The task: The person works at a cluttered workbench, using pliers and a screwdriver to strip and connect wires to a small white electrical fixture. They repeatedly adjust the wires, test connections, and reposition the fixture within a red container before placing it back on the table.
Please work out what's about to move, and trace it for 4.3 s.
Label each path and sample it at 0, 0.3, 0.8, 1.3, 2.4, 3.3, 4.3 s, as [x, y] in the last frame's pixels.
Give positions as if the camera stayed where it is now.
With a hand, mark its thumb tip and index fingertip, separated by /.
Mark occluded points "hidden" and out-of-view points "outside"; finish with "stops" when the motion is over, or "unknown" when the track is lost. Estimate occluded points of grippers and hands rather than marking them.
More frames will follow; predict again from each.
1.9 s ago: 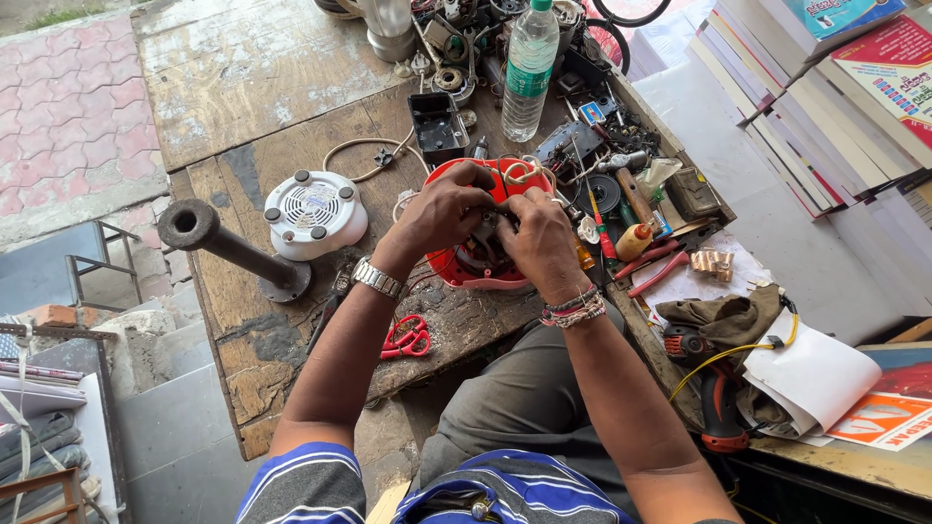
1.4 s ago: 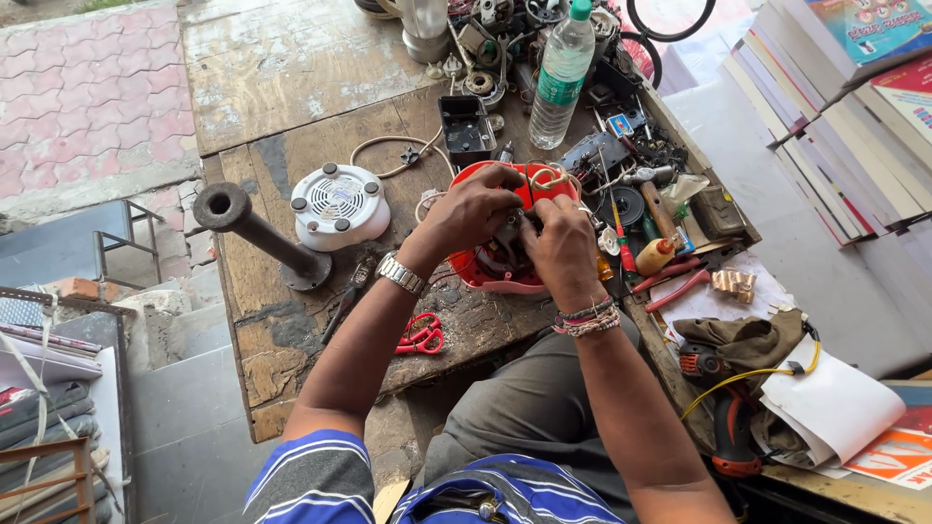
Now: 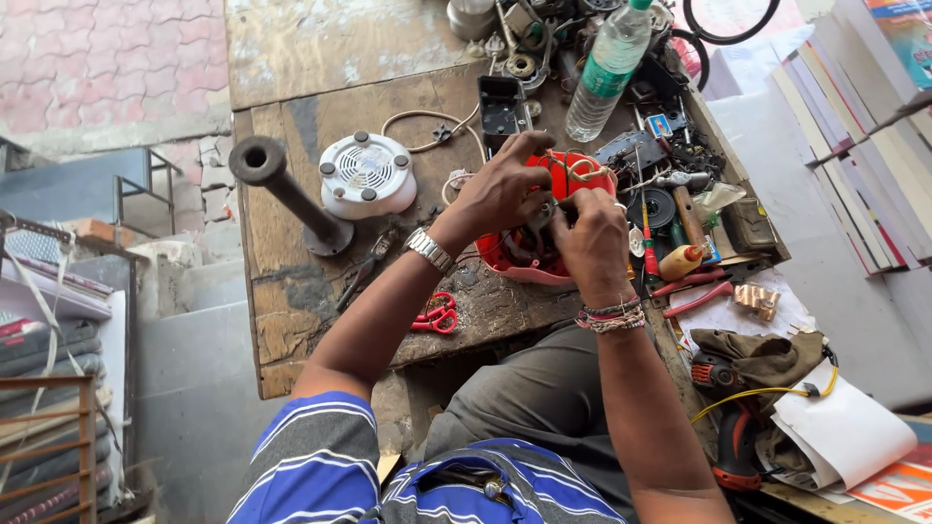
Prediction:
black-handled screwdriver: hidden hidden hidden hidden [616, 162] [589, 152] [584, 154]
left hand: [546, 197]/[551, 187] [533, 203]/[561, 195] [526, 200]/[529, 195] [517, 203]/[547, 197] [538, 220]/[556, 198] stops
right hand: [552, 210]/[568, 207] [551, 209]/[568, 206] [621, 244]/[635, 229] [576, 249]/[582, 239] [617, 167]/[664, 99] [556, 151]/[595, 75] [564, 160]/[585, 76]

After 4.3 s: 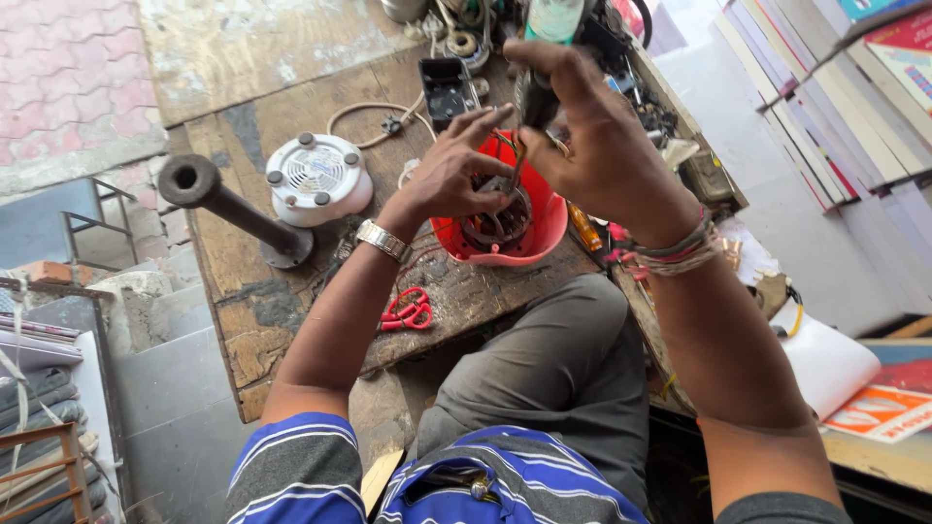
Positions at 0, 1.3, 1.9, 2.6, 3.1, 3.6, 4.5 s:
right hand: [510, 139]/[516, 50] [515, 130]/[514, 56] [510, 125]/[526, 37] [515, 125]/[532, 45] [508, 141]/[508, 65] [503, 131]/[514, 46] [511, 136]/[498, 59]

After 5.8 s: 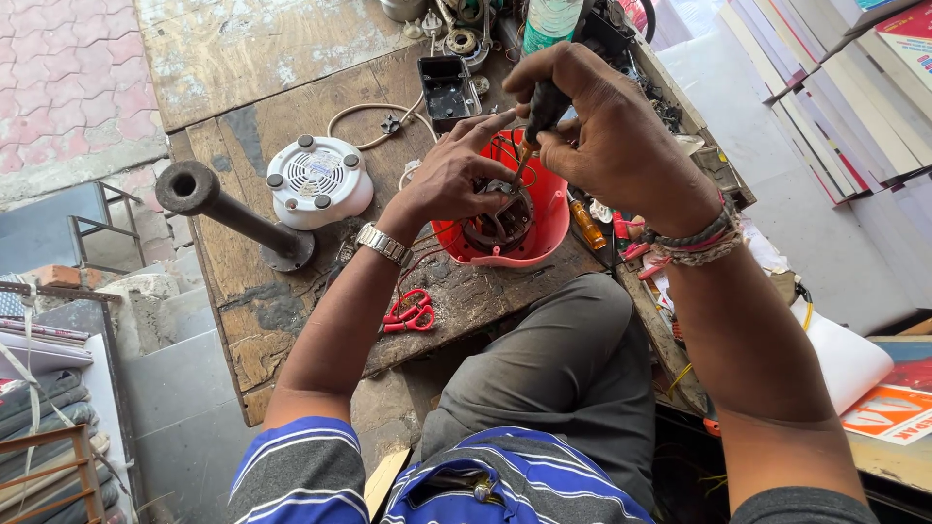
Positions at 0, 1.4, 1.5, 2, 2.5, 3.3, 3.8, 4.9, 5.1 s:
black-handled screwdriver: [533, 134] [527, 134] [526, 133] [526, 124] [530, 117] [528, 134] [730, 224] hidden hidden
left hand: [501, 208]/[514, 188] [502, 208]/[512, 187] [501, 208]/[511, 187] [501, 209]/[511, 189] [503, 207]/[509, 188] [501, 203]/[510, 187] [503, 181]/[506, 167] [467, 112]/[473, 110] [508, 122]/[493, 140]
right hand: [540, 133]/[517, 84] [549, 138]/[549, 127] [549, 135]/[546, 122] [544, 115]/[531, 105] [501, 119]/[498, 44] [505, 131]/[518, 67] [704, 230]/[782, 187] [546, 257]/[542, 233] [543, 256]/[544, 234]

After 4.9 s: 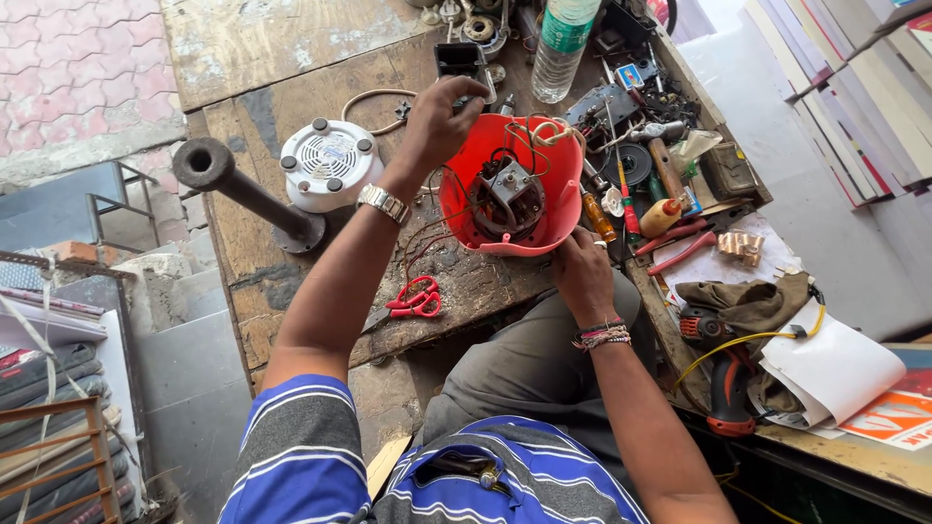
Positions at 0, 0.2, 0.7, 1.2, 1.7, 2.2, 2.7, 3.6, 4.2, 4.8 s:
small white bowl of screws: hidden hidden [524, 83] [444, 103] [441, 232] [447, 253] stops
knotted cream power cord: [548, 132] [548, 132] [548, 132] [548, 132] [548, 132] [548, 132] [563, 134] [542, 157] [544, 149] [550, 151]
left hand: [482, 100]/[488, 99] [523, 112]/[506, 129] [517, 116]/[526, 56] [492, 177]/[527, 119] [488, 281]/[494, 242] [434, 240]/[415, 211] [557, 160]/[546, 141] [499, 151]/[493, 138] [522, 147]/[523, 117] [540, 156]/[537, 154]
right hand: [555, 250]/[552, 225] [552, 248]/[554, 226] [553, 250]/[554, 226] [552, 247]/[555, 226] [554, 252]/[556, 236] [589, 174]/[593, 153] [585, 119]/[579, 111] [566, 170]/[541, 139] [539, 162]/[538, 130] [568, 128]/[561, 113]

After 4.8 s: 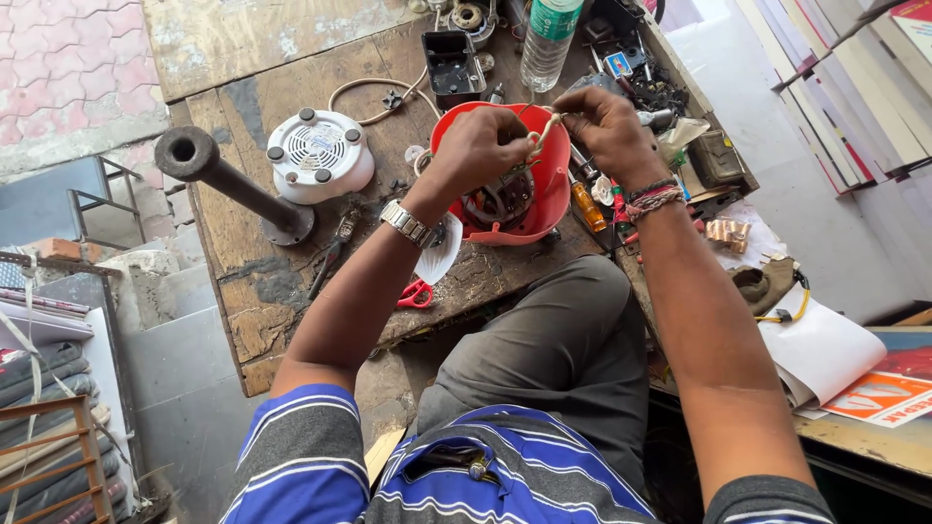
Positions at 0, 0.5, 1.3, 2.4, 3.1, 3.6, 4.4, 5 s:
knotted cream power cord: [539, 138] [553, 123] [546, 119] [510, 123] [517, 131] stops
left hand: [530, 146]/[527, 143] [548, 147]/[543, 119] [544, 148]/[548, 126] [504, 141]/[495, 109] [523, 142]/[515, 112] [529, 123]/[502, 83] [516, 133]/[509, 115] [515, 137]/[511, 121]
right hand: [557, 118]/[550, 102] [571, 110]/[565, 102] [552, 126]/[563, 110] [533, 123]/[534, 109] [538, 125]/[534, 120] [531, 141]/[523, 100] [531, 133]/[530, 119] [534, 125]/[535, 115]

